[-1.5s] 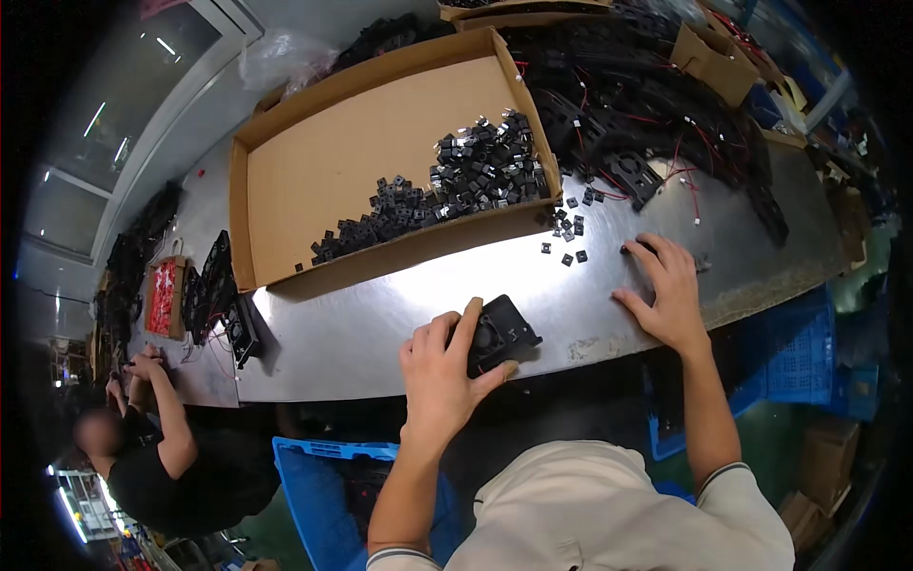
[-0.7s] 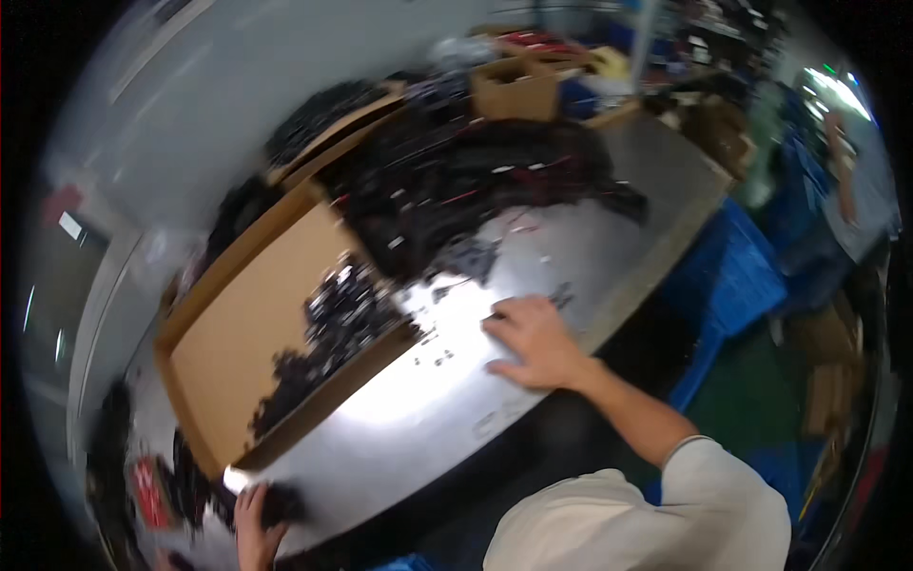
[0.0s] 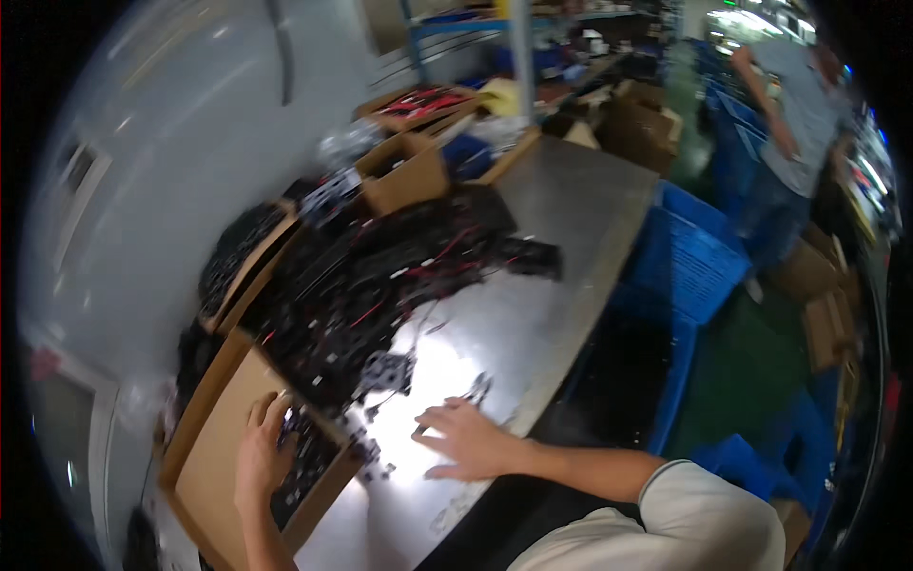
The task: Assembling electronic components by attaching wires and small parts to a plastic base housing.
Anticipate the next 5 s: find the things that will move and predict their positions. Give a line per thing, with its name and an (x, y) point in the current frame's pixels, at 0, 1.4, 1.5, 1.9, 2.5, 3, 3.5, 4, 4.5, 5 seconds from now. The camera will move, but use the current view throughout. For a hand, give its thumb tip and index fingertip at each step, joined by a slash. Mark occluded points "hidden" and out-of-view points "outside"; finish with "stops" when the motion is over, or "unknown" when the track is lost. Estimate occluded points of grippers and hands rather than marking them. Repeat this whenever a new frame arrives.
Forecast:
black plastic fan housing with wires: hidden (350, 520) (349, 554) (373, 544) (358, 562) (383, 567) (389, 544) (389, 540) (376, 562) (375, 560)
small black socket with metal pins: hidden hidden hidden hidden hidden hidden (274, 436) (317, 453) (373, 540) (382, 543)
left hand: (289, 443)/(284, 403) (374, 549)/(317, 514) (389, 559)/(318, 548) (392, 567)/(341, 564) outside outside/(337, 548) (415, 561)/(362, 525) (411, 551)/(369, 525) outside/(356, 548) (393, 568)/(358, 545)
right hand: (430, 475)/(415, 435) (411, 536)/(394, 527) (416, 544)/(399, 535) (396, 540)/(377, 528) (384, 546)/(366, 527) (342, 518)/(329, 508) (278, 440)/(271, 426) (321, 457)/(312, 445) (385, 539)/(369, 532) (394, 544)/(376, 535)

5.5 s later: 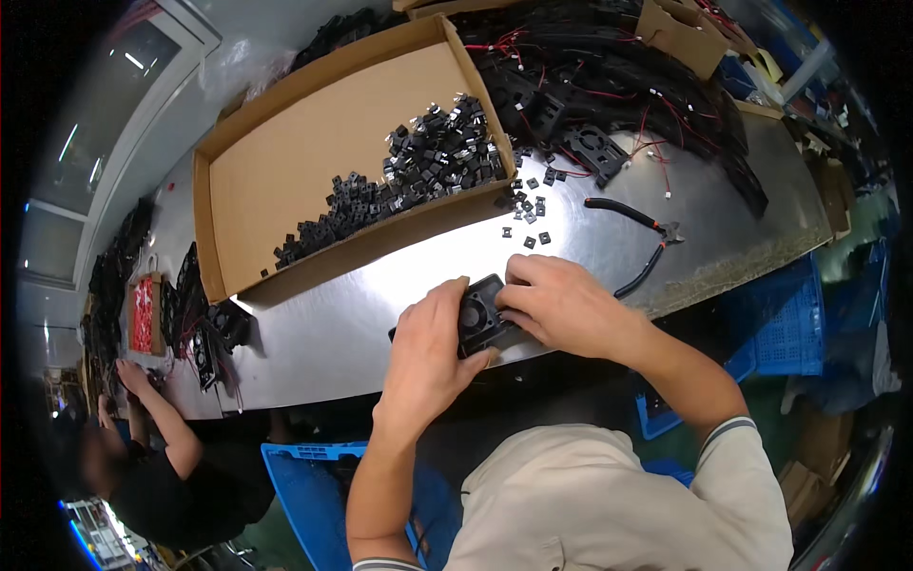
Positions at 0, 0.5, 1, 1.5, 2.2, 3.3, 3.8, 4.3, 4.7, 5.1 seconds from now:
black-handled cutting pliers: (648, 238) (648, 238) (648, 238) (648, 238) (648, 238) (648, 238) (648, 238) (641, 240) (646, 312) (585, 279)
right hand: (512, 314)/(513, 304) (513, 319)/(515, 308) (514, 314)/(512, 305) (511, 320)/(512, 308) (510, 314)/(507, 300) (519, 316)/(518, 301) (517, 320)/(515, 306) (591, 330)/(583, 228) (620, 339)/(636, 284) (623, 246)/(555, 261)

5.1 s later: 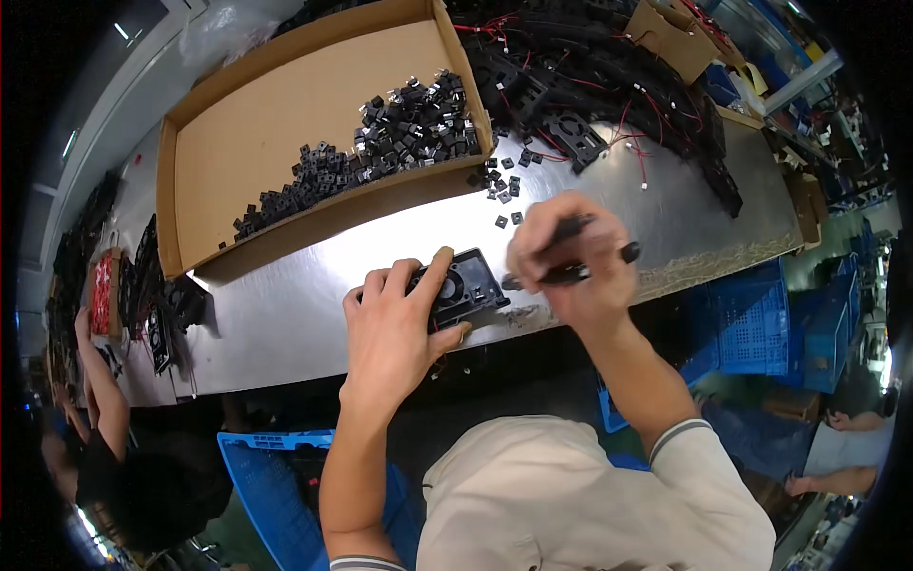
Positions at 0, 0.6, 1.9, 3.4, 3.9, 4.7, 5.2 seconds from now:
black-handled cutting pliers: (566, 260) (537, 292) (541, 278) (526, 238) (521, 266) (491, 259) (551, 231)
right hand: (616, 223)/(538, 238) (526, 285)/(483, 282) (562, 248)/(505, 243) (540, 201)/(485, 220) (527, 226)/(478, 231) (489, 243)/(464, 268) (561, 217)/(494, 230)

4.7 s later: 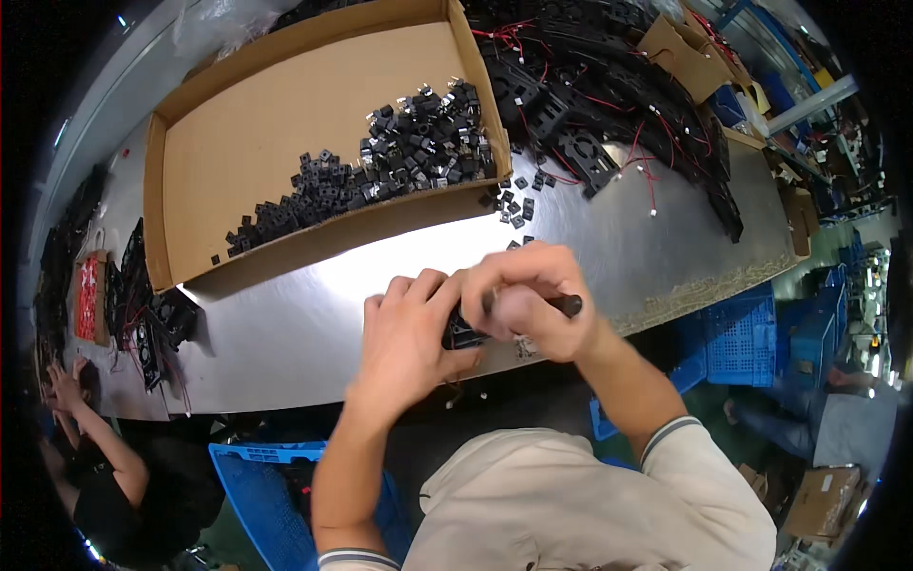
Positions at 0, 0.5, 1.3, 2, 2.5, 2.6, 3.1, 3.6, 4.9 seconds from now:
black plastic fan housing with wires: (454, 321) (452, 299) (458, 315) (451, 307) (451, 308) (453, 307) (449, 308) (267, 364) (441, 336)
black-handled cutting pliers: (516, 305) (579, 278) (541, 290) (573, 312) (563, 325) (558, 319) (529, 271) (621, 246) (540, 330)
small black socket with metal pins: hidden hidden (497, 299) (486, 306) (483, 307) (484, 306) (492, 300) (295, 353) (479, 329)
left hand: (463, 351)/(460, 280) (460, 340)/(460, 262) (462, 348)/(456, 275) (465, 343)/(444, 269) (464, 344)/(447, 269) (463, 345)/(447, 271) (463, 346)/(444, 271) (302, 390)/(259, 328) (461, 369)/(432, 301)
right hand: (523, 299)/(485, 309) (594, 272)/(517, 272) (549, 243)/(495, 245) (616, 317)/(548, 278) (585, 325)/(525, 293) (577, 303)/(520, 283) (548, 218)/(489, 227) (597, 273)/(609, 218) (651, 332)/(516, 287)

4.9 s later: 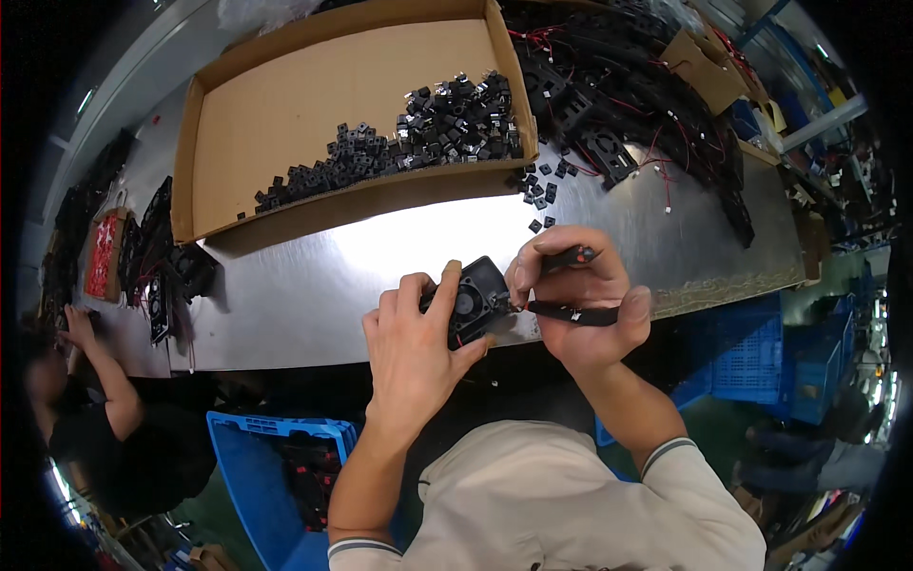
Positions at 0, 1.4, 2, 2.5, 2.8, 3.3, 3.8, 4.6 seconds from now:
black plastic fan housing with wires: hidden hidden (529, 78) (554, 82) outside (412, 108) (457, 307) (457, 299)
black-handled cutting pliers: (559, 290) (666, 236) (672, 228) stops
left hand: (474, 342)/(453, 269) (146, 256)/(136, 204) (515, 108)/(537, 74) (545, 81)/(544, 28) (589, 14)/outside (389, 239)/(292, 121) (454, 375)/(404, 288) (453, 333)/(437, 279)
right hand: (665, 289)/(539, 244) (627, 268)/(633, 231) (446, 360)/(353, 433) (487, 209)/(407, 212) (393, 369)/(324, 422) (412, 394)/(392, 390) (511, 296)/(492, 258) (492, 278)/(472, 220)

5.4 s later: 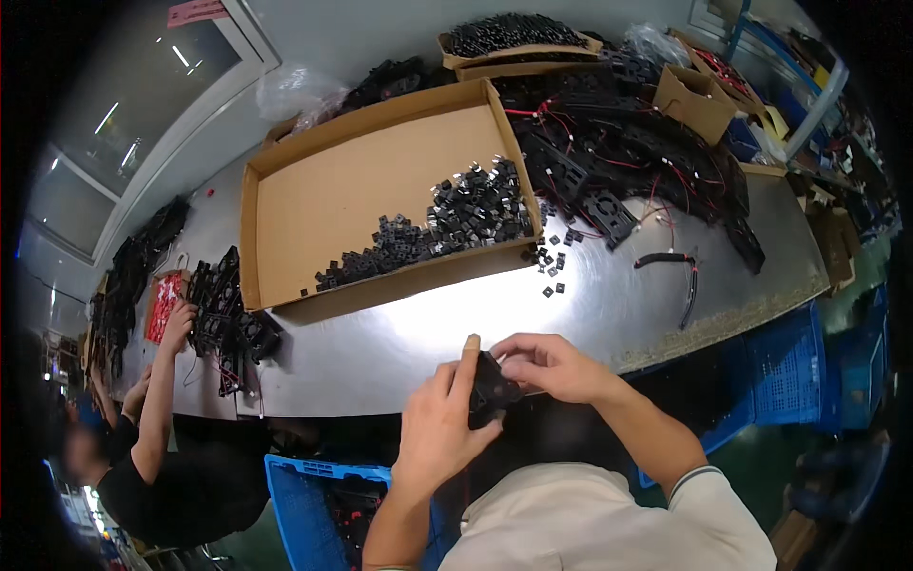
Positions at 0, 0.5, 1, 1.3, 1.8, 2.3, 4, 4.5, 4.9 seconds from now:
black plastic fan housing with wires: (485, 388) (455, 414) (450, 414) (440, 399) (468, 382) (482, 362) (486, 350) (485, 347) hidden
small black socket with metal pins: hidden (440, 195) (464, 280) (483, 337) (483, 377) (522, 361) hidden hidden hidden
left hand: (497, 426)/(476, 344) (466, 441)/(453, 370) (411, 425)/(443, 362) (399, 411)/(426, 346) (480, 403)/(455, 353) (508, 387)/(509, 351) (499, 375)/(491, 317) (499, 372)/(492, 314) unknown
right hand: (501, 359)/(485, 352) (445, 201)/(448, 187) (469, 280)/(453, 259) (489, 349)/(476, 329) (499, 385)/(489, 368) (540, 352)/(532, 338) (520, 352)/(525, 344) (522, 347)/(524, 338) (546, 293)/(543, 276)

